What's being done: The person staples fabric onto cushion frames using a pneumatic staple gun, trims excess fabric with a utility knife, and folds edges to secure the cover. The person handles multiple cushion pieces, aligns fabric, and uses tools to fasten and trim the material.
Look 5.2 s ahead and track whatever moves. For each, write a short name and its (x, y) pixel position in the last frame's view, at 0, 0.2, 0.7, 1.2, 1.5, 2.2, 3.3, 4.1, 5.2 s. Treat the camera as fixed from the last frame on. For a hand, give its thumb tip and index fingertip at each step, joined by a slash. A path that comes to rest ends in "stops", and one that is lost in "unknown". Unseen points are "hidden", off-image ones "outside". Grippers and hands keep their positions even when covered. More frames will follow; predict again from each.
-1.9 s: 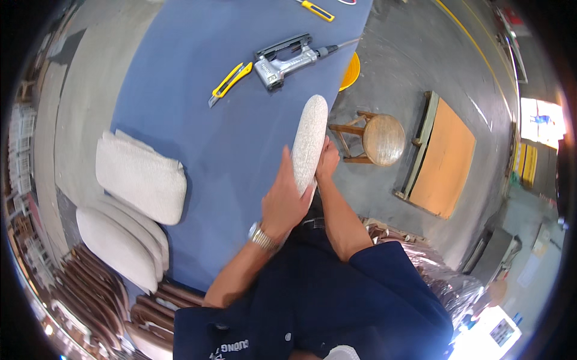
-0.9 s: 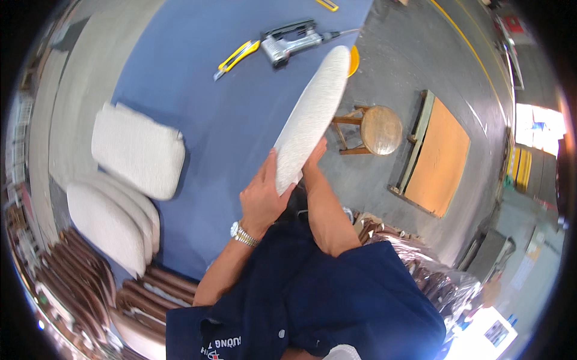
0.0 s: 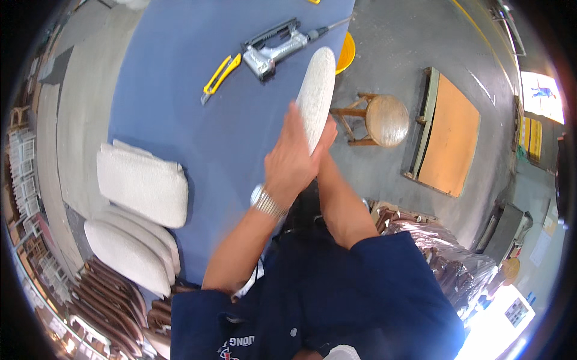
beige fabric-covered cushion: (316, 99) (302, 130) (288, 132) (271, 138) (276, 171) (274, 174) (240, 141) (247, 155) (251, 161)
silver pneumatic staple gun: (273, 49) (273, 49) (273, 49) (273, 49) (273, 49) (273, 49) (273, 49) (275, 69) (281, 95)
left hand: (320, 142)/(287, 102) (286, 208)/(256, 181) (276, 203)/(243, 185) (244, 197)/(233, 187) (226, 217)/(246, 200) (271, 233)/(287, 221) (243, 132)/(216, 125) (254, 123)/(216, 119) (264, 129)/(222, 115)
right hand: (320, 109)/(316, 120) (323, 107)/(319, 117) (319, 117)/(310, 120) (327, 106)/(314, 107) (309, 125)/(303, 137) (257, 100)/(268, 122) (244, 125)/(254, 140) (283, 96)/(243, 72) (292, 116)/(263, 96)

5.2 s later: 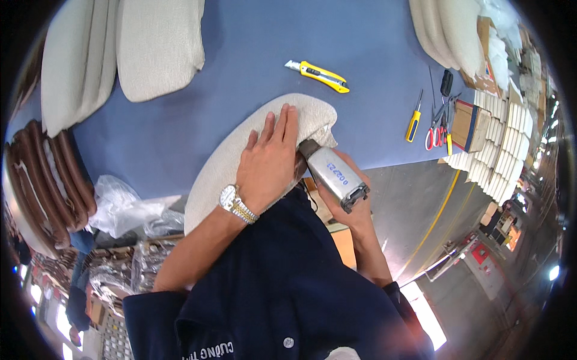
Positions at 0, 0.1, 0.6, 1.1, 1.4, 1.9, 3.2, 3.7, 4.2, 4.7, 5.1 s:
beige fabric-covered cushion: (252, 157) (252, 155) (253, 163) (256, 172) (257, 163) (261, 163) (259, 160) (259, 171) (283, 168) (286, 170) (287, 162)
silver pneumatic staple gun: (334, 175) (332, 179) (332, 184) (335, 176) (329, 181) (327, 185) (312, 199) (316, 191) (346, 168) (341, 174) (340, 179)
left hand: (288, 155)/(289, 108) (286, 156)/(285, 110) (296, 165)/(304, 115) (284, 165)/(285, 126) (280, 173)/(276, 130) (280, 174)/(279, 130) (272, 176)/(273, 131) (275, 171)/(278, 125) (268, 139)/(265, 116) (292, 173)/(276, 136) (293, 176)/(280, 138)
right hand: (318, 190)/(325, 152) (318, 192)/(325, 158) (316, 193)/(321, 158) (319, 185)/(325, 154) (315, 193)/(323, 158) (310, 199)/(317, 164) (303, 207)/(306, 176) (307, 199)/(310, 169) (334, 180)/(337, 152) (329, 188)/(329, 155) (328, 194)/(326, 161)

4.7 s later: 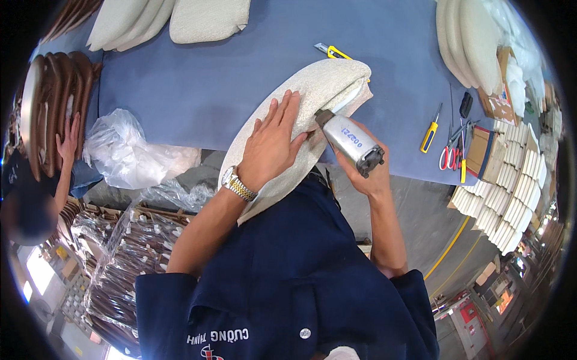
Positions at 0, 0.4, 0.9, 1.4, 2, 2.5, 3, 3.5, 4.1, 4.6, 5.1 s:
beige fabric-covered cushion: (296, 130) (299, 124) (296, 120) (295, 124) (298, 118) (286, 135) (289, 128) stops
silver pneumatic staple gun: (350, 141) (348, 144) (336, 152) (331, 159) (324, 169) (326, 162) (322, 163) (318, 170) (311, 174) (304, 184) (294, 190)
left hand: (301, 136)/(294, 93) (302, 142)/(297, 96) (291, 142)/(293, 94) (286, 145)/(292, 97) (287, 145)/(290, 96) (269, 111)/(272, 83) (286, 157)/(278, 113) (278, 160)/(274, 114) (277, 159)/(273, 113) (274, 161)/(272, 115) (272, 156)/(265, 112)
right hand: (336, 156)/(341, 122) (333, 162)/(337, 128) (323, 162)/(328, 130) (318, 171)/(323, 135) (314, 181)/(320, 143) (316, 173)/(320, 138) (313, 170)/(319, 136) (307, 176)/(313, 144) (303, 180)/(308, 149) (296, 191)/(301, 154) (290, 200)/(293, 159)

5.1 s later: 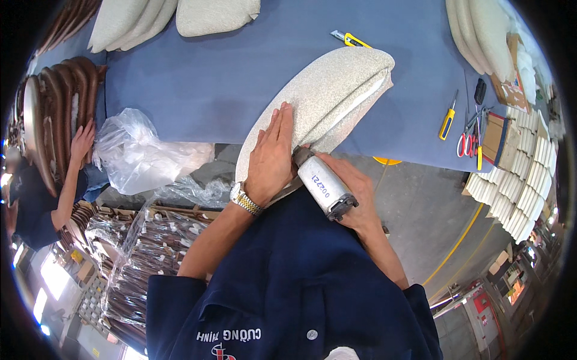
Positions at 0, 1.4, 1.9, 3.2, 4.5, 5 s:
beige fabric-covered cushion: (311, 115) (303, 123) (290, 124) (271, 90) (278, 98) (271, 89)
silver pneumatic staple gun: (323, 184) (320, 177) (336, 151) (399, 127) stops
left hand: (295, 149)/(286, 104) (284, 170)/(276, 121) (285, 153)/(283, 106) (223, 133)/(212, 134) (246, 153)/(267, 137) (236, 153)/(252, 145)
right hand: (317, 194)/(320, 151) (315, 188)/(316, 152) (324, 164)/(329, 133) (295, 142)/(296, 151) (306, 148)/(300, 149) (310, 158)/(308, 155)

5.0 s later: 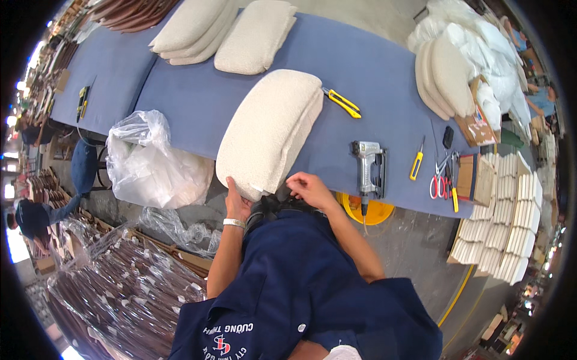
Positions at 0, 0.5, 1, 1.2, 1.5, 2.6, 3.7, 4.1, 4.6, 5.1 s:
beige fabric-covered cushion: (269, 131) (269, 135) (268, 136) (277, 134) (274, 136) (266, 123) (266, 139) (265, 128) (264, 150) (265, 150)
yellow-handled screwdriver: (417, 161) (417, 161) (417, 161) (417, 161) (417, 161) (417, 161) (335, 162) (316, 124) (343, 188) (331, 195)
left hand: (228, 175)/(243, 178) (218, 180)/(220, 183) (218, 157)/(219, 160) (229, 144)/(227, 146) (241, 113)/(244, 124) (268, 121)/(261, 115) (263, 166)/(276, 138) (261, 140)/(272, 124) (274, 160)/(272, 157) (274, 161)/(271, 156)
right hand: (289, 183)/(287, 183) outside (457, 352)/outside (361, 161)/(354, 157) (279, 158)/(289, 160) (380, 118)/(383, 107) (327, 169)/(330, 153) (302, 130)/(312, 118) (334, 184)/(333, 164) (319, 195)/(321, 170)

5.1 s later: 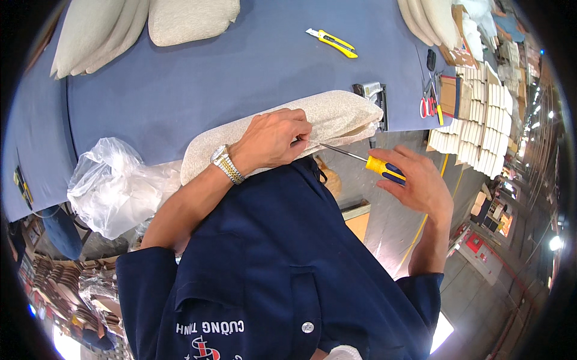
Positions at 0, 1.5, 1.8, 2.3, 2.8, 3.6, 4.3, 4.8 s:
beige fabric-covered cushion: (287, 133) (277, 122) (277, 119) (277, 128) (277, 128) (280, 125) stops
yellow-handled screwdriver: (373, 164) (339, 129) (337, 129) (350, 144) (348, 139) (335, 128) (332, 122) (345, 125)
left hand: (305, 145)/(298, 139) (289, 148)/(288, 100) (289, 141)/(278, 97) (294, 131)/(285, 109) (289, 127)/(287, 109) (282, 120)/(279, 109) (286, 117)/(281, 108) (289, 120)/(279, 110)
right hand: (379, 181)/(374, 155) (353, 139)/(349, 122) (349, 139)/(344, 120) (358, 160)/(350, 136) (359, 154)/(348, 131) (349, 143)/(338, 121) (345, 134)/(339, 119) (359, 139)/(352, 119)

